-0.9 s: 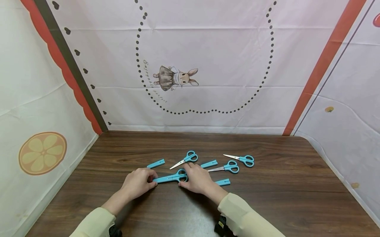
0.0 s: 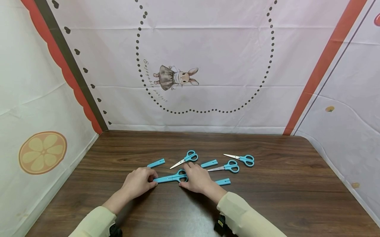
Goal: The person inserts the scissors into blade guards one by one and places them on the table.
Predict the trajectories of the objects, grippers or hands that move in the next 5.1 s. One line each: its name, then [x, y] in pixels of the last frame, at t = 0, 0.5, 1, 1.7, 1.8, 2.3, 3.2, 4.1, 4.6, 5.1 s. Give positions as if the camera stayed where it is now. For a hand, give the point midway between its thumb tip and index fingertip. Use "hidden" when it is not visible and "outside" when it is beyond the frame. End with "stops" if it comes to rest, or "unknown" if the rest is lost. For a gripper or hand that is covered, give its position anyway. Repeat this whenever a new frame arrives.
left hand: [154, 183] [154, 183] [154, 183] [153, 181] [153, 180] [152, 176] [151, 167] stops
right hand: [179, 177] [179, 177] [178, 174] [179, 173] [179, 172] [180, 169] [183, 160] [188, 153] stops

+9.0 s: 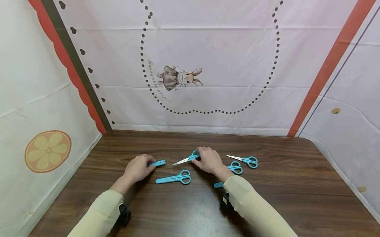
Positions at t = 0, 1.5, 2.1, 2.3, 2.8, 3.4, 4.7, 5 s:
blue-handled scissors: [189, 159] [196, 163] [200, 164] [202, 164] [208, 163] [214, 164] [224, 165] [223, 166]
blue blade guard: [157, 163] [162, 167] [165, 168] [167, 168] [173, 167] [179, 168] [192, 168] [192, 167]
left hand: [152, 166] [156, 170] [160, 171] [162, 171] [168, 170] [175, 171] [187, 169] [188, 169]
right hand: [192, 156] [199, 160] [203, 162] [206, 162] [212, 162] [218, 163] [229, 163] [227, 164]

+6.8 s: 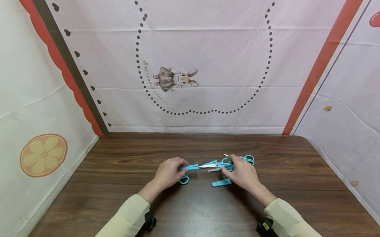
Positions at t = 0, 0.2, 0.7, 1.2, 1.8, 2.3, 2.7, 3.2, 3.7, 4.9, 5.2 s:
blue-handled scissors: [218, 165] [218, 165] [217, 165] [215, 165] [213, 166] [212, 166] [212, 166] [211, 165] stops
right hand: [222, 164] [223, 164] [221, 163] [219, 163] [218, 164] [216, 164] [216, 164] stops

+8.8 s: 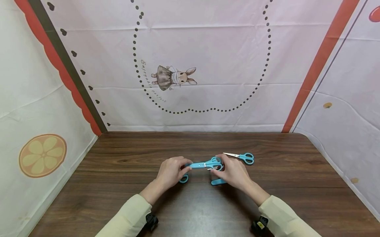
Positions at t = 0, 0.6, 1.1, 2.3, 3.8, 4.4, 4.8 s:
blue-handled scissors: [207, 165] [206, 164] [206, 165] [197, 162] [188, 156] [186, 155] [185, 156]
blue blade guard: [197, 165] [198, 165] [197, 165] [187, 164] [179, 157] stops
left hand: [189, 167] [191, 166] [190, 166] [180, 166] [171, 159] [169, 158] [168, 157]
right hand: [212, 164] [211, 165] [210, 165] [201, 161] [192, 155] stops

